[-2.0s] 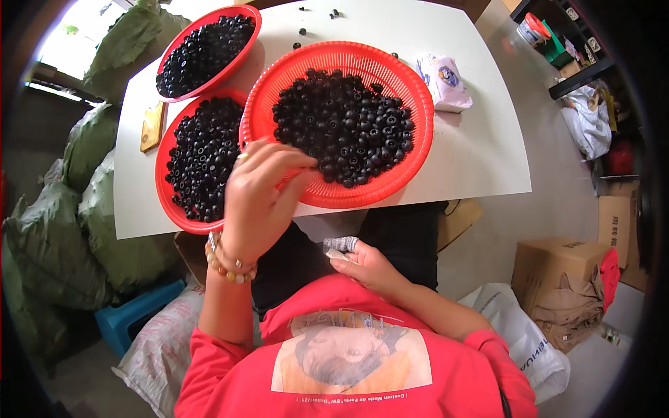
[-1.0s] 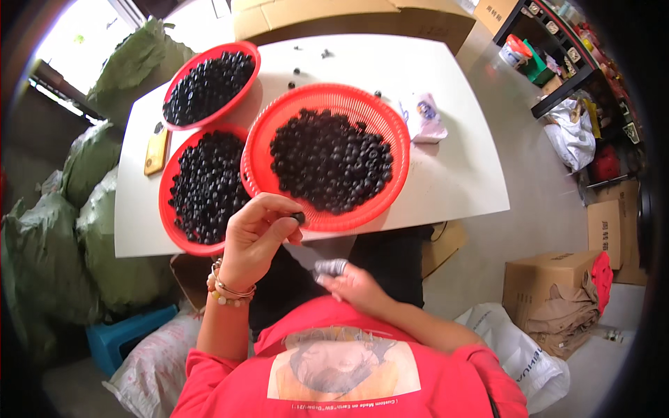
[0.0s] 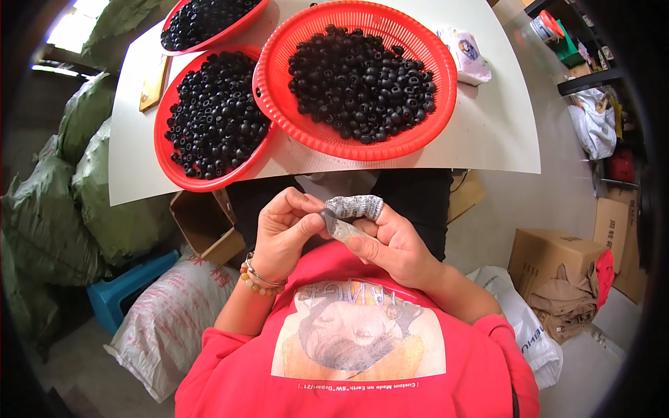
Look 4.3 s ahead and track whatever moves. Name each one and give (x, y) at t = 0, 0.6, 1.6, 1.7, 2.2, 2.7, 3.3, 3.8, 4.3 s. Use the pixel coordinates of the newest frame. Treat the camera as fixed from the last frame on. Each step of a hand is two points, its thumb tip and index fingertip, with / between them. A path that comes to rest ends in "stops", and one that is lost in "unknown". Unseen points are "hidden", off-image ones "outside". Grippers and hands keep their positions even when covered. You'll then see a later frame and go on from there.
black plastic bead: (325, 214) (322, 217) (324, 218) (324, 218) (330, 219) (330, 224) (329, 222) (329, 228) (327, 228)
right hand: (356, 242)/(340, 210) (355, 236)/(337, 216) (357, 234)/(338, 216) (359, 234)/(340, 216) (361, 240)/(341, 210) (361, 238)/(340, 216) (359, 244)/(341, 214) (359, 248)/(340, 221) (356, 245)/(335, 223)

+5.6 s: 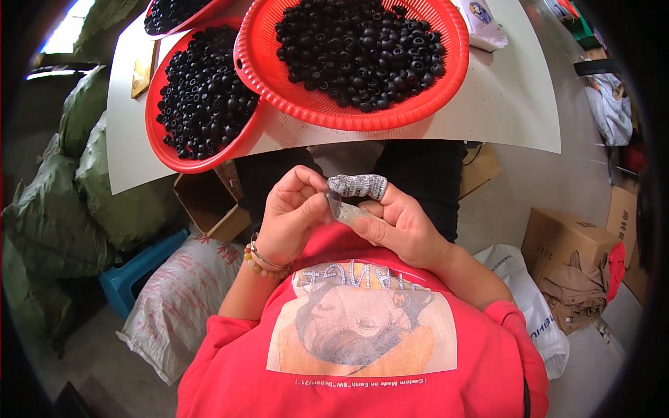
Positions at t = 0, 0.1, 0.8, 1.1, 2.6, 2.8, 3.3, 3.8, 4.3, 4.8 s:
small knife with taped handle: (347, 213) (347, 213) (349, 213) hidden (351, 193) (347, 196) (346, 201) (349, 197) (349, 184) (355, 198)
left hand: (323, 196)/(322, 186) (324, 195)/(321, 187) (326, 199)/(322, 189) (326, 199)/(320, 187) (313, 186)/(315, 182) (313, 185)/(315, 182) (324, 194)/(316, 185) (326, 195)/(317, 188) (336, 209)/(322, 201) (215, 116)/(205, 101)

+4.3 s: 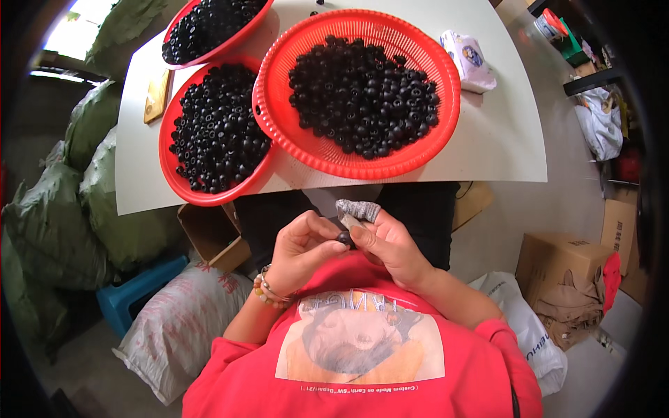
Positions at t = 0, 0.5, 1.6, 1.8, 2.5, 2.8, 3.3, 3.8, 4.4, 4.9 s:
small knife with taped handle: (351, 223) (355, 234) (360, 229) (373, 218) (356, 253) (356, 250) (357, 250) (358, 247) stops
black plastic bead: hidden hidden hidden (314, 204) (332, 227) (334, 227) (332, 229) (333, 228) stops
left hand: (339, 245)/(327, 238) (234, 156)/(224, 141) (339, 153)/(330, 146) (302, 202)/(295, 202) (321, 231)/(322, 220) (324, 232)/(324, 219) (326, 235)/(325, 224) (328, 235)/(326, 223) (327, 231)/(325, 222) (327, 229)/(325, 219)
right hand: (357, 232)/(346, 213) (348, 245)/(340, 227) (362, 226)/(353, 233) (383, 220)/(364, 221) (363, 265)/(346, 228) (360, 263)/(350, 228) (358, 261)/(350, 229) (358, 260)/(350, 226) (359, 260)/(351, 226) (356, 254)/(348, 228)

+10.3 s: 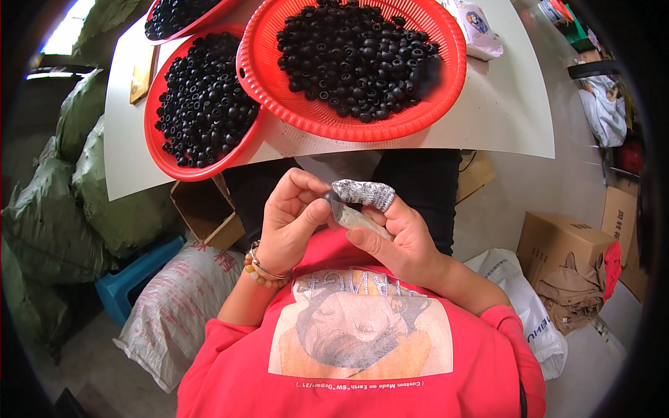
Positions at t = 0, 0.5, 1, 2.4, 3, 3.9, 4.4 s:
small knife with taped handle: (353, 218) (355, 214) (355, 192) (349, 214) (347, 200) (347, 206) (351, 207)
black plastic bead: (331, 196) (332, 198) (353, 220) (328, 198) (227, 153) hidden hidden
left hand: (324, 202)/(322, 189) (325, 201)/(320, 192) (348, 222)/(334, 216) (321, 201)/(315, 194) (219, 157)/(226, 138) (356, 95)/(363, 83) (375, 83)/(373, 72)
right hand: (357, 230)/(346, 202) (358, 221)/(344, 202) (361, 201)/(351, 188) (359, 225)/(343, 196) (356, 206)/(341, 192) (352, 209)/(340, 199) (353, 212)/(342, 198)

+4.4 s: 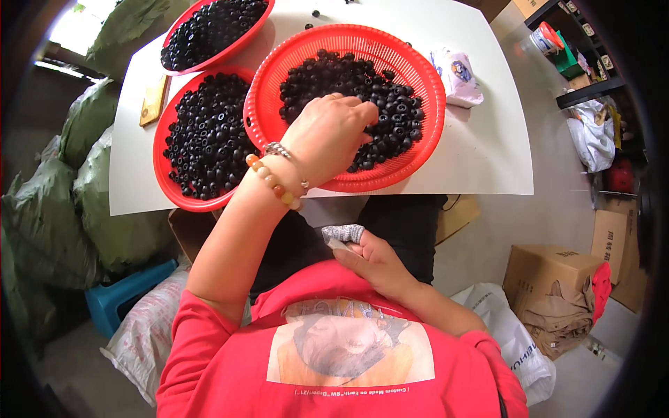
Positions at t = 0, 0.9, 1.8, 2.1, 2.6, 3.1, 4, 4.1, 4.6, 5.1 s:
small knife with taped handle: (338, 246) (339, 256) (336, 258) (339, 253) (338, 258) (335, 256) (335, 266) (335, 267) (333, 266) (340, 264)
black plastic bead: hidden (305, 234) (316, 240) (321, 240) (316, 234) (315, 235) (313, 244) stops
left hand: (363, 135)/(361, 126) (292, 230)/(303, 225) (310, 240)/(308, 235) (313, 244)/(311, 239) (307, 232)/(309, 230) (307, 237)/(306, 232) (297, 232)/(306, 236) (298, 234)/(304, 239) (301, 238)/(304, 241) (300, 232)/(308, 239)
right hand: (338, 251)/(330, 238) (343, 267)/(332, 237) (337, 269)/(329, 241) (336, 264)/(329, 241) (339, 269)/(329, 242) (337, 266)/(327, 241) (338, 277)/(327, 246) (337, 280)/(326, 248) (336, 277)/(325, 247) (344, 274)/(333, 247)

